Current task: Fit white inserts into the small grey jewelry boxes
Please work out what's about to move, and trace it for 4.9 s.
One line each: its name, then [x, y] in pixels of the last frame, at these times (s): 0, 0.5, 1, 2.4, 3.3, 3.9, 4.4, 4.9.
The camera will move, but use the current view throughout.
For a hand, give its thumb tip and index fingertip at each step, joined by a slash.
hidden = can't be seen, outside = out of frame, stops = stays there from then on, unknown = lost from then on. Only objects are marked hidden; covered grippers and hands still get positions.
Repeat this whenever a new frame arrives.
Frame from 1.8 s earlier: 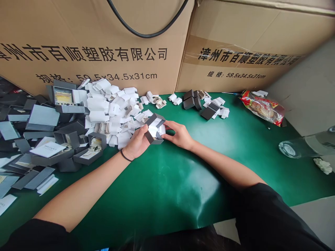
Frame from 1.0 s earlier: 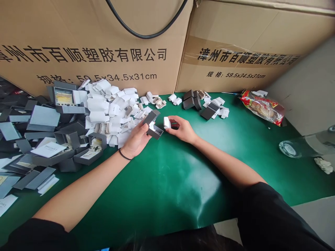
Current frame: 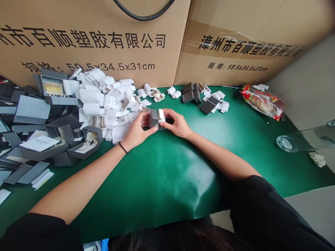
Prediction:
white box insert: [161, 116] [162, 121] [160, 122] [161, 123] [161, 126] [160, 128] stops
left hand: [158, 129]/[152, 115] [158, 129]/[152, 115] [157, 128]/[152, 114] [157, 128]/[152, 115] [158, 130]/[156, 116] [157, 129]/[156, 114] [153, 125]/[157, 115] [152, 122]/[155, 112]
right hand: [160, 124]/[160, 112] [161, 128]/[158, 115] [161, 130]/[161, 125] [157, 129]/[159, 120] [160, 131]/[159, 128] [158, 132]/[157, 131] [154, 143]/[152, 128] [154, 139]/[151, 126]

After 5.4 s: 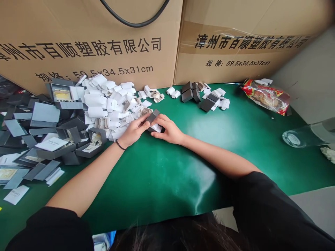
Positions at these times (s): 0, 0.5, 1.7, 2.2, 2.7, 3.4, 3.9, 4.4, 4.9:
right hand: [151, 134]/[151, 127] [153, 131]/[149, 125] [155, 127]/[154, 123] [157, 128]/[157, 125] [155, 130]/[153, 125] [153, 132]/[153, 128] [153, 132]/[153, 128] [154, 132]/[154, 133] [153, 132]/[152, 130]

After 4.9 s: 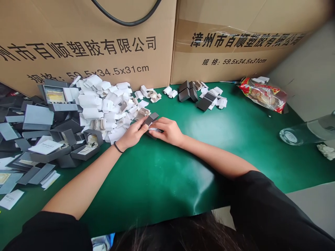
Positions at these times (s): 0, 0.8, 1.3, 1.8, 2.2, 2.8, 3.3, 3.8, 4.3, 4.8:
small grey jewelry box: [152, 122] [152, 122] [152, 122] [150, 122] [150, 126] [150, 128] [147, 126] [148, 127] [149, 129] [152, 127]
left hand: [150, 125]/[152, 115] [150, 126]/[152, 116] [151, 127]/[152, 117] [151, 127]/[153, 114] [150, 124]/[154, 116] [149, 122]/[154, 115] [146, 123]/[151, 114] [144, 124]/[145, 114] [148, 127]/[148, 118] [150, 128]/[151, 119]
right hand: [150, 133]/[149, 130] [150, 131]/[151, 131] [151, 131]/[151, 132] [148, 139]/[150, 134] [149, 138]/[148, 135] [149, 150]/[146, 133] [149, 144]/[148, 133] [154, 123]/[153, 120] [153, 126]/[152, 125] [153, 132]/[151, 123]

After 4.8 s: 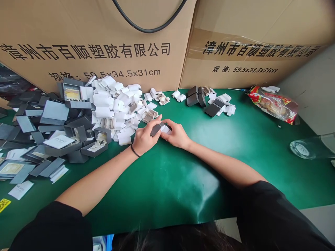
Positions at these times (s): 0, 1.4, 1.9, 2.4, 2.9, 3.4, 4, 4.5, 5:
small grey jewelry box: [160, 129] [159, 128] [161, 125] [163, 121] [164, 126] [166, 123] [169, 129] [166, 121] [209, 83]
left hand: [159, 130]/[161, 121] [157, 124]/[158, 116] [160, 124]/[156, 110] [163, 122]/[163, 121] [163, 125]/[159, 129] [162, 123]/[165, 117] [160, 134]/[167, 123] [161, 131]/[162, 112] [203, 96]/[209, 76]
right hand: [161, 133]/[159, 125] [161, 126]/[160, 128] [163, 123]/[162, 124] [165, 119]/[165, 123] [163, 123]/[166, 119] [168, 117]/[169, 113] [168, 130]/[166, 128] [167, 129]/[163, 116] [214, 85]/[208, 85]

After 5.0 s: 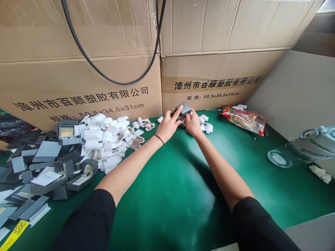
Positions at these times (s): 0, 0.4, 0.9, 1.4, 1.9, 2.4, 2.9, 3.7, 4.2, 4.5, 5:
small grey jewelry box: [69, 135] [69, 135] [65, 132] [78, 127] [149, 143] [145, 152] [141, 154] [143, 150] [147, 150] stops
white box insert: hidden hidden hidden hidden hidden hidden hidden [154, 137] [145, 148] stops
left hand: [179, 122]/[181, 107] [182, 123]/[186, 113] [92, 143]/[92, 135] [90, 145]/[90, 136] [142, 150]/[143, 143] [143, 147]/[146, 145] [138, 148]/[147, 148] [137, 143]/[145, 141] [141, 145]/[145, 142] stops
right hand: [187, 113]/[183, 113] [187, 120]/[192, 111] [160, 132]/[166, 144] [155, 143]/[156, 151] [153, 144]/[156, 140] [154, 140]/[154, 138] [134, 138]/[132, 140] [156, 138]/[156, 140] [148, 152]/[149, 154] [149, 152]/[152, 155] [150, 154]/[153, 157]

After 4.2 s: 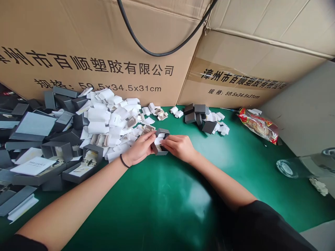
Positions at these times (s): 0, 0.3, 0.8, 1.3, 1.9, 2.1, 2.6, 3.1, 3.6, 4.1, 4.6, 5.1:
white box insert: [160, 139] [160, 141] [161, 142] [161, 143] [160, 143] [160, 144] [160, 142] [159, 143] [158, 143] [153, 140] [153, 143] [157, 147]
left hand: [157, 135]/[160, 132] [158, 136]/[160, 131] [158, 137]/[161, 131] [160, 137]/[164, 132] [158, 136]/[160, 132] [158, 135]/[161, 131] [156, 134]/[159, 129] [156, 135]/[158, 130] [156, 134]/[159, 128] [151, 131]/[156, 127] [150, 132]/[155, 129] [157, 138]/[161, 133]
right hand: [163, 144]/[162, 145] [164, 145]/[166, 148] [165, 146]/[166, 150] [166, 146]/[165, 151] [171, 149]/[164, 150] [172, 150]/[162, 152] [171, 147]/[161, 145] [171, 146]/[161, 138] [171, 145]/[159, 136] [173, 137]/[166, 134] [165, 131]/[164, 132] [144, 120]/[140, 116]

